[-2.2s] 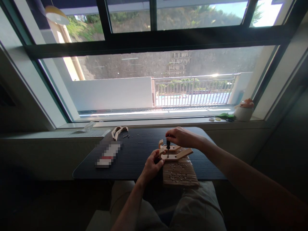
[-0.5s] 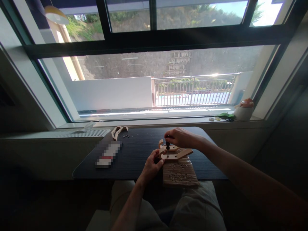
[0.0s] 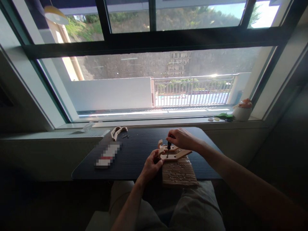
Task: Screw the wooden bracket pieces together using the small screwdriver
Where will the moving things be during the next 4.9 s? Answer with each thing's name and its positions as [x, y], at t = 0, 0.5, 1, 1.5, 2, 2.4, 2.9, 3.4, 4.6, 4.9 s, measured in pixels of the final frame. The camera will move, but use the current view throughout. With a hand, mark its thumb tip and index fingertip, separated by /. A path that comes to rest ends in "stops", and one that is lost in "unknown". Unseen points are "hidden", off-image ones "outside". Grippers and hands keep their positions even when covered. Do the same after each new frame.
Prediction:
right hand: [167, 138]/[170, 140] [167, 144]/[165, 145] [167, 143]/[167, 144] [166, 143]/[167, 141] [168, 143]/[167, 144] [168, 141]/[169, 142] [169, 144]/[166, 141] [168, 142]/[166, 142] [167, 148]/[165, 148] [166, 147]/[166, 146]

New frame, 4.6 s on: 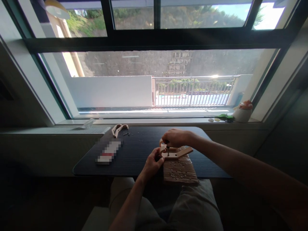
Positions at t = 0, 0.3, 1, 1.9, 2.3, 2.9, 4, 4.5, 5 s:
small black screwdriver: [167, 146] [169, 146] [169, 145] [168, 151] [169, 145] [169, 144] [174, 144] [172, 148] [170, 150]
left hand: [164, 158]/[164, 148] [165, 158]/[164, 149] [164, 158]/[164, 149] [164, 158]/[164, 149] [164, 158]/[164, 149] [164, 158]/[164, 149] [165, 163]/[168, 155] stops
right hand: [169, 146]/[167, 146] [168, 145]/[167, 144] [170, 145]/[166, 144] [164, 143]/[166, 142] [169, 143]/[167, 142] [166, 140]/[168, 140] [172, 139]/[173, 142] [172, 142]/[173, 145] [168, 144]/[170, 146]

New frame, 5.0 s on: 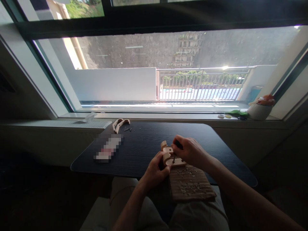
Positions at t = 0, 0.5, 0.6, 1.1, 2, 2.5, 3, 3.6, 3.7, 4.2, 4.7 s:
right hand: [174, 145]/[176, 148] [171, 145]/[174, 145] [172, 145]/[174, 144] [175, 143]/[178, 144] [173, 145]/[177, 146] [178, 152]/[176, 149] [176, 150]/[175, 147] [176, 153]/[176, 150] [176, 153]/[176, 150] [174, 149]/[172, 147] [175, 152]/[176, 149]

